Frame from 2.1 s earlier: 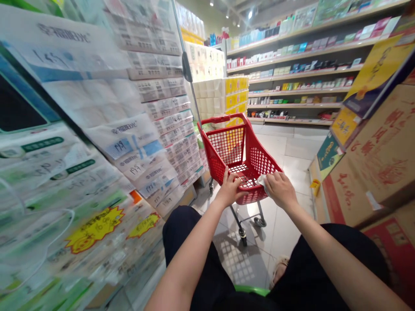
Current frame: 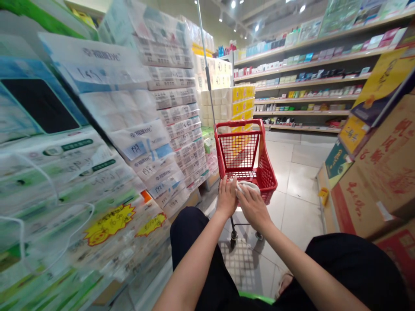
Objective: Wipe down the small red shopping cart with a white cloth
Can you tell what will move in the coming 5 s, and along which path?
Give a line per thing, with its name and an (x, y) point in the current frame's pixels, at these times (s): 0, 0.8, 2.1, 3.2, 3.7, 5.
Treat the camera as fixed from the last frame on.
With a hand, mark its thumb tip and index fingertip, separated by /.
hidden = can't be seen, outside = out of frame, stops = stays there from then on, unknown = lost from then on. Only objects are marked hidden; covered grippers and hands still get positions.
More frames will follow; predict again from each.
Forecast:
small red shopping cart: (244, 162) (244, 162) (240, 167) (246, 162) (252, 162) (255, 158)
white cloth: (246, 187) (256, 184) (247, 195) (254, 171) (233, 183) (251, 170)
left hand: (236, 194)/(237, 178) (243, 197)/(241, 189) (213, 183)/(216, 185) (243, 199)/(234, 190) (232, 192)/(231, 180) (241, 192)/(231, 176)
right hand: (242, 201)/(235, 187) (258, 196)/(254, 185) (249, 189)/(247, 188) (258, 170)/(255, 168) (239, 193)/(232, 182) (255, 179)/(251, 168)

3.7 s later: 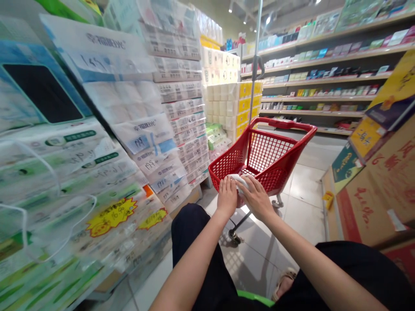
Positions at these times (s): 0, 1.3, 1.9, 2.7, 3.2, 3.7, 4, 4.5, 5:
white cloth: (238, 182) (257, 170) (255, 171) (240, 175) (260, 167) (256, 171) (265, 166) (255, 172) (257, 173)
left hand: (235, 191)/(236, 179) (245, 192)/(235, 175) (244, 193)/(238, 186) (235, 189)/(235, 182) (235, 192)/(233, 181) (236, 193)/(242, 175) (238, 193)/(241, 179) (241, 192)/(245, 174) (247, 190)/(246, 174)
right hand: (243, 193)/(237, 181) (260, 180)/(257, 168) (263, 180)/(258, 171) (243, 191)/(239, 177) (264, 176)/(262, 166) (263, 183)/(257, 170) (269, 175)/(267, 165) (263, 184)/(258, 169) (259, 185)/(259, 171)

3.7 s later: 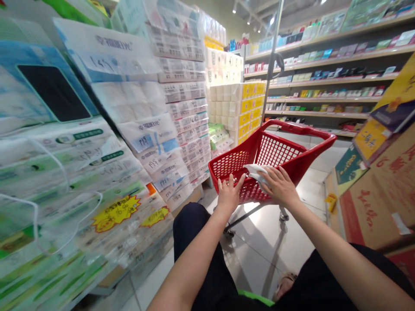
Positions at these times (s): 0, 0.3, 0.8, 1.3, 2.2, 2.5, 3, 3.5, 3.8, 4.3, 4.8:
small red shopping cart: (265, 161) (263, 158) (266, 161) (265, 162) (260, 167) (259, 169) (259, 169) (262, 168) (265, 163) stops
white cloth: (257, 172) (266, 167) (257, 173) (259, 174) (268, 175) (281, 168) (283, 170) (278, 173) (264, 176) (265, 177) (276, 172)
left hand: (238, 193)/(243, 176) (239, 193)/(242, 179) (242, 192)/(246, 175) (249, 191)/(248, 174) (249, 194)/(251, 179) (250, 196)/(253, 180) (252, 199)/(253, 180) (257, 199)/(259, 179) (259, 198)/(259, 178) (243, 189)/(241, 186) (236, 193)/(238, 187)
right hand: (264, 184)/(259, 171) (270, 176)/(269, 166) (264, 185)/(260, 170) (260, 185)/(261, 172) (274, 188)/(271, 173) (281, 182)/(281, 167) (287, 182)/(284, 167) (283, 183)/(279, 169) (267, 191)/(267, 177) (268, 182)/(262, 174) (277, 182)/(273, 169)

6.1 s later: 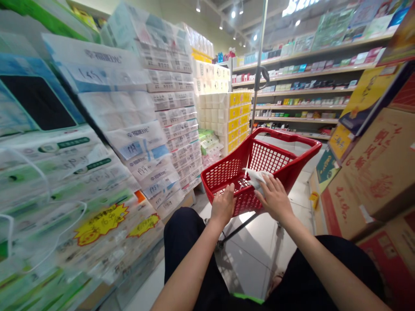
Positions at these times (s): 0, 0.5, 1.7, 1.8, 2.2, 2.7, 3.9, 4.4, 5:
small red shopping cart: (256, 166) (258, 166) (256, 170) (257, 170) (258, 169) (254, 168) (252, 169) (246, 169) (245, 168)
white cloth: (256, 178) (264, 176) (240, 195) (248, 188) (245, 188) (255, 179) (258, 196) (262, 192) (265, 192)
left hand: (234, 199)/(234, 185) (232, 201)/(231, 186) (237, 205)/(232, 185) (238, 205)/(233, 185) (239, 202)/(236, 182) (240, 204)/(240, 186) (247, 208)/(249, 194) (240, 205)/(245, 191) (238, 203)/(241, 189)
right hand: (257, 193)/(257, 179) (267, 186)/(265, 173) (244, 207)/(241, 191) (253, 199)/(250, 185) (247, 202)/(247, 186) (261, 189)/(259, 177) (253, 216)/(258, 197) (260, 208)/(265, 190) (265, 207)/(266, 190)

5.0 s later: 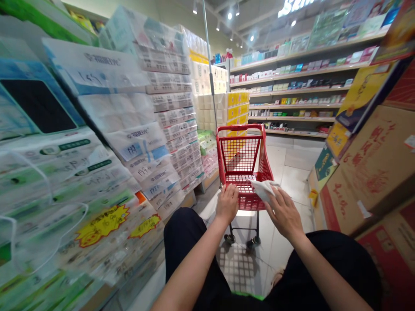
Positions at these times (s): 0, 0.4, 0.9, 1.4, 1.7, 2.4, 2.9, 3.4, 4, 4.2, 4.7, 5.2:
white cloth: (263, 190) (251, 190) (254, 191) (269, 187) (250, 191) (247, 190) (231, 186) (246, 189) (247, 185) (260, 191) (248, 173) (258, 174)
left hand: (237, 201)/(240, 187) (244, 204)/(245, 188) (245, 205)/(246, 189) (246, 208)/(247, 191) (251, 205)/(252, 188) (259, 199)/(265, 189) (243, 201)/(250, 191) (262, 199)/(267, 190) (256, 196)/(258, 191) (257, 196)/(262, 190) (253, 181)/(255, 175) (254, 182)/(262, 174)
right hand: (264, 204)/(265, 188) (251, 207)/(249, 191) (253, 206)/(253, 192) (271, 200)/(271, 187) (253, 205)/(250, 190) (266, 196)/(263, 184) (264, 196)/(263, 193) (273, 198)/(271, 191) (258, 202)/(257, 187) (267, 203)/(263, 184) (264, 193)/(266, 188) (273, 189)/(275, 190)

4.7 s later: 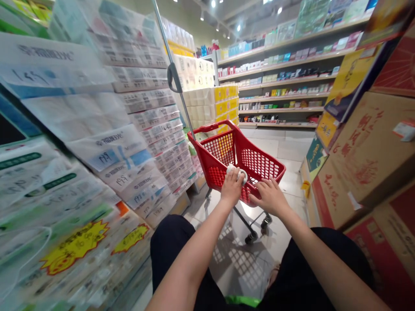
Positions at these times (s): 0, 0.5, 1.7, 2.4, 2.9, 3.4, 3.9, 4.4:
white cloth: (236, 173) (247, 173) (254, 177) (253, 176) (240, 172) (230, 167) (240, 175) (234, 172)
left hand: (241, 182)/(244, 174) (243, 182)/(251, 173) (257, 192)/(263, 181) (253, 191)/(261, 182) (241, 184)/(247, 175) (231, 179)/(238, 169) (238, 189)/(248, 177) (236, 187)/(244, 174)
right hand: (253, 193)/(256, 187) (262, 188)/(265, 189) (265, 188)/(266, 189) (264, 189)/(265, 190) (262, 189)/(264, 190) (263, 190)/(265, 190) (260, 194)/(262, 187) (258, 192)/(263, 186)

